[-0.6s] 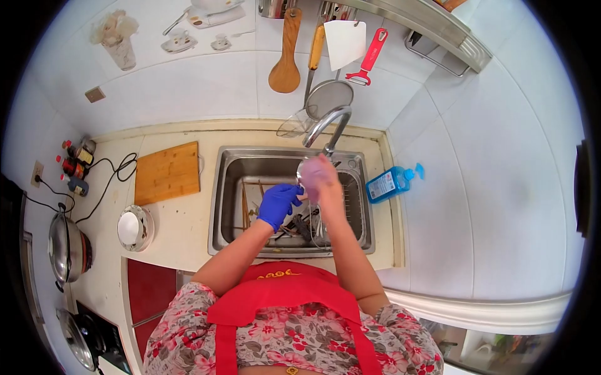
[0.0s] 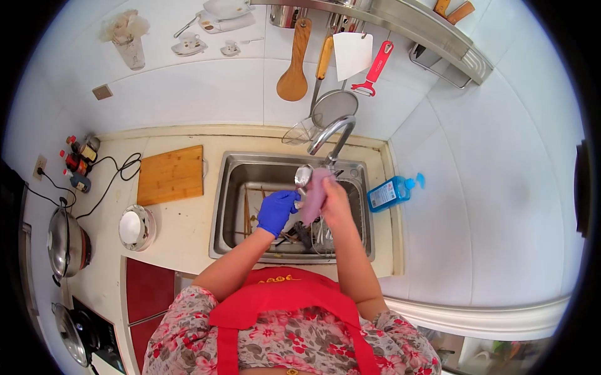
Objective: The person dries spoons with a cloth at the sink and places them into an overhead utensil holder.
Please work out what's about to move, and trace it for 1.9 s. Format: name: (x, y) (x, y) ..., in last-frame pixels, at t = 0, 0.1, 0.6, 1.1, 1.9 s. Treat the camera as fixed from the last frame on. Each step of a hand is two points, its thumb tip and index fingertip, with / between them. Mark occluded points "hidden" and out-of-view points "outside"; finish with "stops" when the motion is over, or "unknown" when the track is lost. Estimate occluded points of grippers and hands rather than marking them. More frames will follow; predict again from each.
steel ladle spoon: (301, 186) (304, 183) (297, 181) (287, 178) (273, 173)
pink cloth: (315, 195) (308, 199) (307, 198) (304, 184) (336, 199)
left hand: (295, 198)/(300, 199) (298, 198)/(301, 201) (294, 194)/(298, 200) (290, 182)/(292, 192) (248, 169)/(249, 151)
right hand: (325, 178)/(317, 174) (315, 182)/(307, 178) (317, 175)/(307, 174) (305, 190)/(305, 187) (331, 203)/(334, 194)

